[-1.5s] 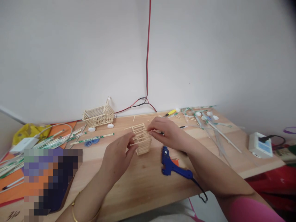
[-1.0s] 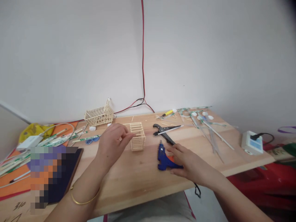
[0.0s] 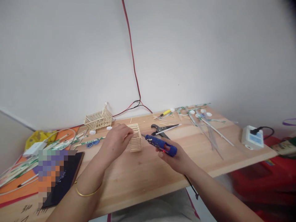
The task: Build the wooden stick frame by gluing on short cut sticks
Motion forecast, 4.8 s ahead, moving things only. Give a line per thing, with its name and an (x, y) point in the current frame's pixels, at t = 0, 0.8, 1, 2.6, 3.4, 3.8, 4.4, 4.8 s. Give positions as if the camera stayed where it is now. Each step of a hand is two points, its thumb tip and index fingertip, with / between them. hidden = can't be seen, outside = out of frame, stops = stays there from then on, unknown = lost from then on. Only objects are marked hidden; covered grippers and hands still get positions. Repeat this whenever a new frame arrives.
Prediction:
blue hot glue gun: (161, 145) (158, 143) (157, 142) hidden (155, 144) (157, 146) (159, 144) (147, 143)
left hand: (132, 134)/(132, 136) (132, 135)/(132, 138) (132, 135)/(132, 139) (131, 136)/(132, 141) (128, 137)/(130, 141) (128, 137)/(130, 141) (125, 139)/(130, 135) (120, 142)/(121, 141)

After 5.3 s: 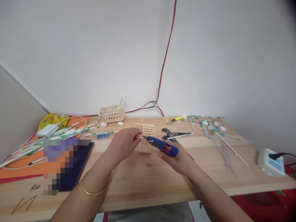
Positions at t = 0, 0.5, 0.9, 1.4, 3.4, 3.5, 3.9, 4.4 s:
blue hot glue gun: (162, 146) (165, 146) (168, 147) (167, 148) (217, 162) (216, 158) stops
left hand: (139, 138)/(142, 136) (139, 137)/(144, 133) (139, 138)/(145, 135) (139, 138)/(144, 136) (134, 113)/(130, 122) (135, 114)/(130, 122) (125, 121)/(124, 129) (127, 124)/(127, 127)
right hand: (158, 153)/(162, 154) (159, 154)/(163, 155) (159, 155)/(165, 156) (158, 154)/(164, 156) (204, 159)/(196, 150) (200, 153)/(191, 145) (181, 132)/(179, 133) (170, 127)/(167, 129)

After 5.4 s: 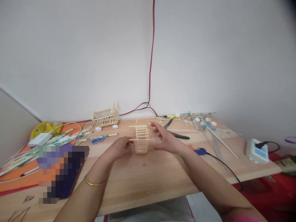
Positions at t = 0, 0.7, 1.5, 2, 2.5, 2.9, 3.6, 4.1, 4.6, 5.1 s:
small wooden stick frame: (142, 139) (143, 138) (153, 132) (167, 126) (159, 134) (149, 142) (144, 140) (140, 132) (135, 128) (144, 134)
left hand: (130, 149)/(132, 146) (136, 151)/(137, 153) (131, 138)/(130, 141) (112, 139)/(112, 141) (140, 143)/(140, 127) (143, 151)/(141, 127) (141, 157)/(140, 130) (140, 146)/(131, 125) (137, 138)/(126, 121) (140, 140)/(137, 124)
right hand: (152, 148)/(151, 123) (147, 151)/(143, 128) (163, 143)/(151, 128) (176, 126)/(155, 127) (168, 127)/(148, 139) (160, 131)/(144, 149) (150, 134)/(141, 156) (157, 131)/(156, 136) (192, 113)/(189, 117) (155, 134)/(153, 127)

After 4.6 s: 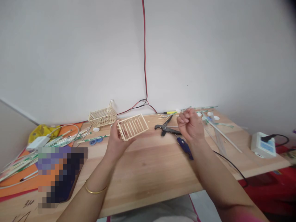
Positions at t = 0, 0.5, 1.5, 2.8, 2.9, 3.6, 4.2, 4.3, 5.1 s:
small wooden stick frame: (132, 127) (141, 133) (134, 127) (149, 126) (149, 126) (142, 134) (140, 135) stops
left hand: (135, 137)/(123, 120) (138, 140)/(134, 123) (124, 128)/(132, 129) (129, 128)/(134, 133) (129, 129)/(130, 133) (142, 142)/(132, 126) (138, 143)/(133, 122) (137, 143)/(132, 122) (111, 135)/(112, 134)
right hand: (191, 109)/(189, 113) (153, 133)/(151, 125) (181, 116)/(184, 123) (154, 138)/(157, 118) (154, 137)/(157, 117) (143, 144)/(150, 131) (145, 152)/(145, 137) (148, 146)/(148, 134) (174, 116)/(172, 124)

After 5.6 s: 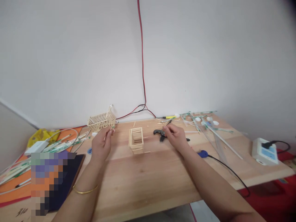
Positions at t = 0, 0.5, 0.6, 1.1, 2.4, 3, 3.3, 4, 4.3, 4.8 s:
short cut wooden stick: (134, 124) (134, 124) (134, 124) (134, 124) (153, 154) (169, 147) hidden hidden hidden hidden
pair of wooden chopsticks: (97, 143) (97, 143) (97, 143) (97, 143) (97, 143) (97, 143) (103, 152) (85, 151) (103, 173) (149, 172)
clear and green chopstick wrapper: (97, 143) (97, 143) (97, 143) (97, 143) (97, 143) (97, 143) (103, 152) (83, 149) (102, 173) (144, 184)
left hand: (112, 132)/(115, 130) (126, 132)/(124, 137) (129, 128)/(126, 132) (133, 127)/(132, 127) (155, 158)/(155, 161) (155, 177)/(155, 167) (119, 150)/(121, 148) (80, 139)/(86, 137) (104, 165)/(108, 167) (147, 186)/(149, 191)
right hand: (164, 127)/(166, 134) (182, 117)/(178, 124) (181, 117)/(178, 126) (172, 120)/(171, 126) (155, 158)/(157, 162) (168, 152)/(172, 159) (181, 135)/(184, 141) (162, 162)/(165, 168) (161, 163)/(164, 168) (153, 187)/(150, 178)

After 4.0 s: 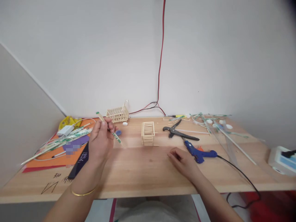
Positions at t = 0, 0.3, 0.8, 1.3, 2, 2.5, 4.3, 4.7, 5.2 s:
pair of wooden chopsticks: (111, 131) (122, 150) (157, 154) outside (214, 154) (181, 151) (180, 151) (180, 151) (177, 150)
clear and green chopstick wrapper: (110, 129) (121, 150) (153, 162) (187, 169) (215, 170) (212, 161) hidden hidden hidden
long white glue stick: (237, 146) (237, 146) (237, 146) (237, 146) (237, 146) (237, 146) hidden (232, 138) (215, 131)
left hand: (108, 121)/(111, 120) (121, 146)/(124, 149) (156, 169)/(157, 174) (182, 171)/(185, 167) (205, 162)/(207, 169) (175, 159)/(176, 163) (174, 161)/(176, 166) (175, 161)/(177, 167) (172, 159)/(174, 165)
right hand: (170, 153)/(173, 159) (169, 154)/(172, 159) (163, 168)/(159, 161) outside (212, 148)/(206, 155) (212, 172)/(212, 177) unknown

